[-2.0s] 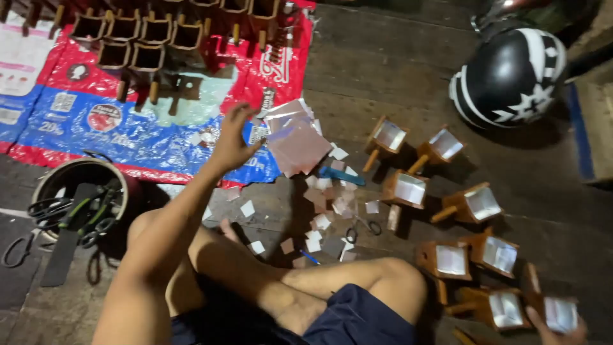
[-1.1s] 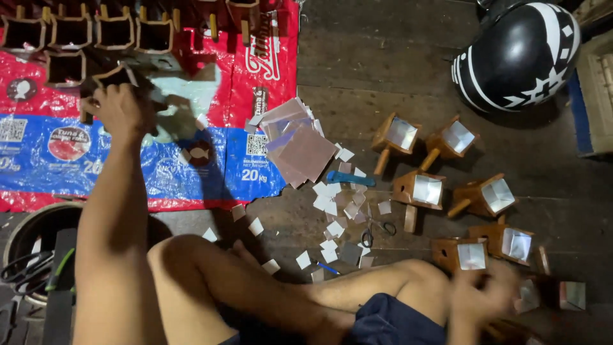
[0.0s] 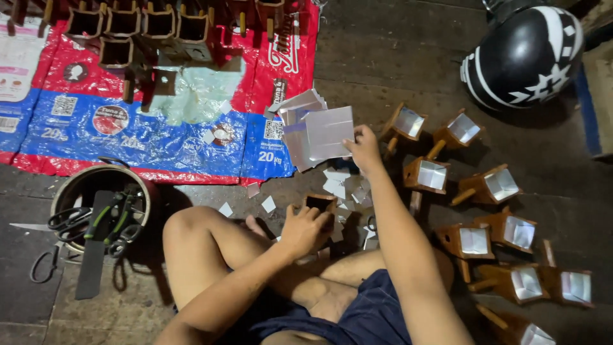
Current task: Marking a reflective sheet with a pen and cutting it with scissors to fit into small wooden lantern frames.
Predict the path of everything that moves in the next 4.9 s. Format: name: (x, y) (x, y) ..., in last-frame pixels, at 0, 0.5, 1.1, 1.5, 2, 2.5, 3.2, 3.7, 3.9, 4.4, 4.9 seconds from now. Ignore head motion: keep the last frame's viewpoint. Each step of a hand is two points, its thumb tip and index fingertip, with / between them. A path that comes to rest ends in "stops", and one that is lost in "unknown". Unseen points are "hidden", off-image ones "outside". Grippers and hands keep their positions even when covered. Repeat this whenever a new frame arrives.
square reflective sheet: (329, 133) (347, 199) (313, 216) (312, 222) (324, 223) (322, 226) stops
blue pen: hidden hidden hidden hidden (366, 209) (356, 215) stops
left hand: (326, 234)/(326, 215) (317, 206)/(308, 189) (293, 220)/(281, 184) (296, 211)/(284, 191) (308, 220)/(304, 191) (305, 215)/(302, 200) (302, 213)/(304, 205) stops
right hand: (343, 141)/(351, 131) (346, 215)/(362, 200) (372, 248)/(370, 238) (346, 255)/(349, 248) (355, 214)/(355, 213) (341, 222)/(347, 205) (340, 217)/(341, 211) stops

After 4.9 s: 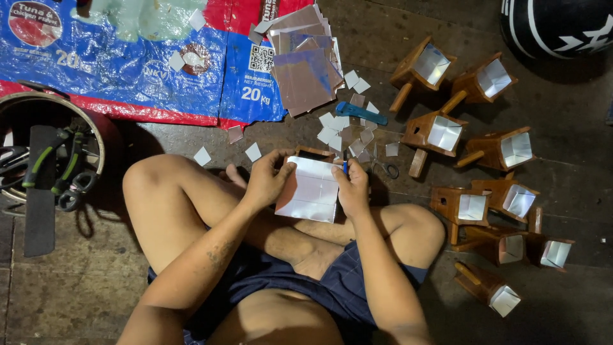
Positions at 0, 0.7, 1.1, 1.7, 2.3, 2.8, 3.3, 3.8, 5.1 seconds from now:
blue pen: (346, 166) (345, 166) (344, 166) (361, 162) (323, 169) (316, 168) (316, 168) (315, 168) (334, 172)
right hand: (333, 170)/(332, 164) (332, 170)/(332, 165) (333, 170)/(333, 165) (359, 157)/(349, 154) (308, 165)/(319, 166) (301, 165)/(309, 166) (302, 166)/(308, 167) (302, 166)/(308, 166) (319, 166)/(327, 169)

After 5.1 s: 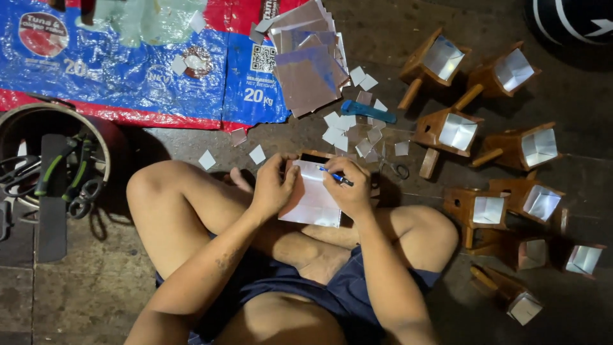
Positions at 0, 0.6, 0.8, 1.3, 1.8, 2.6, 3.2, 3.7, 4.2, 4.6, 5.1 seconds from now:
square reflective sheet: (312, 195) (310, 193) (310, 194) (311, 194) (312, 194) (311, 194) (312, 193) (311, 193) (311, 193) (319, 186) (339, 205)
blue pen: (337, 176) (336, 175) (336, 176) (336, 176) (358, 182) (356, 179) (356, 177) (357, 178) (355, 177) (387, 194) (391, 240)
right hand: (322, 170)/(330, 174) (320, 169)/(328, 172) (318, 170)/(327, 173) (319, 170)/(327, 174) (341, 174)/(350, 176) (338, 171)/(345, 174) (338, 172)/(344, 174) (341, 171)/(347, 174) (338, 171)/(344, 173) (378, 179)/(375, 172) (366, 219)/(381, 208)

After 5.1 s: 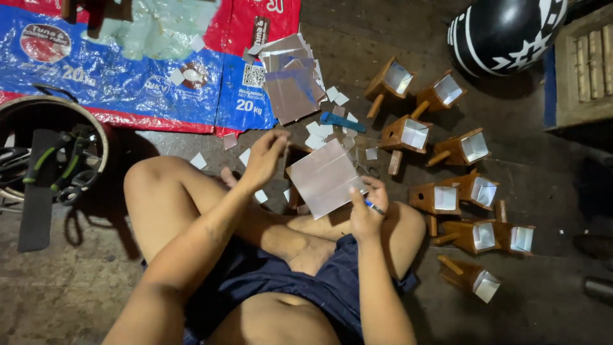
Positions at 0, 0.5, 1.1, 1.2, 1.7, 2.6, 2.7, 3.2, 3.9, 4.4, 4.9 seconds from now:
square reflective sheet: (327, 178) (329, 191) (313, 186) (310, 184) (305, 186) stops
blue pen: (372, 205) (376, 204) (357, 183) (353, 181) (345, 180) (343, 179) stops
left hand: (284, 139)/(290, 137) (292, 154)/(287, 151) (280, 154)/(282, 157) (288, 161)/(284, 156) (285, 169)/(284, 156) stops
right hand: (350, 188)/(362, 179) (355, 187)/(362, 179) (336, 170)/(339, 160) (330, 169)/(333, 159) (323, 172)/(325, 161) stops

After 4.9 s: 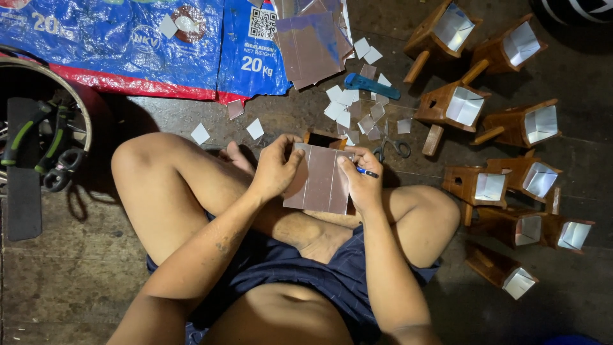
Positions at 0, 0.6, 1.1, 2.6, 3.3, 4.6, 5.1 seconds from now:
blue pen: (364, 171) (364, 171) (393, 178) (327, 156) (349, 157) (361, 164) (362, 163)
right hand: (339, 161)/(344, 149) (339, 160)/(344, 149) (376, 148)/(382, 151) (310, 150)/(319, 155) (329, 150)/(338, 153) (341, 158)/(349, 162) (341, 157)/(349, 160)

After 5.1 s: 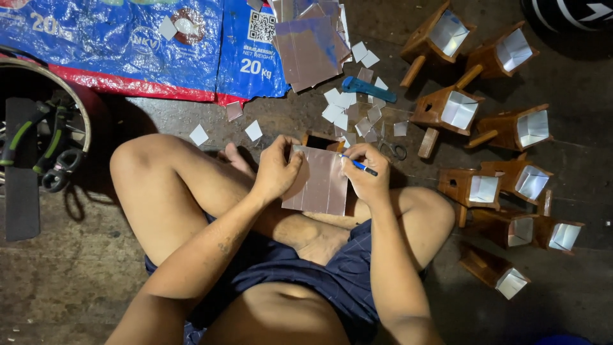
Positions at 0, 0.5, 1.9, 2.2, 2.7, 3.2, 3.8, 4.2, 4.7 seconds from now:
square reflective sheet: (315, 180) (318, 176) (341, 177) (331, 181) (320, 186) stops
blue pen: (361, 166) (390, 186) (398, 192) (389, 188) (369, 180) stops
right hand: (340, 160)/(348, 163) (373, 165)/(371, 162) (369, 172)/(373, 174) (363, 175)/(366, 173) (343, 171)/(346, 164) (340, 170)/(348, 158) (343, 169)/(347, 160) stops

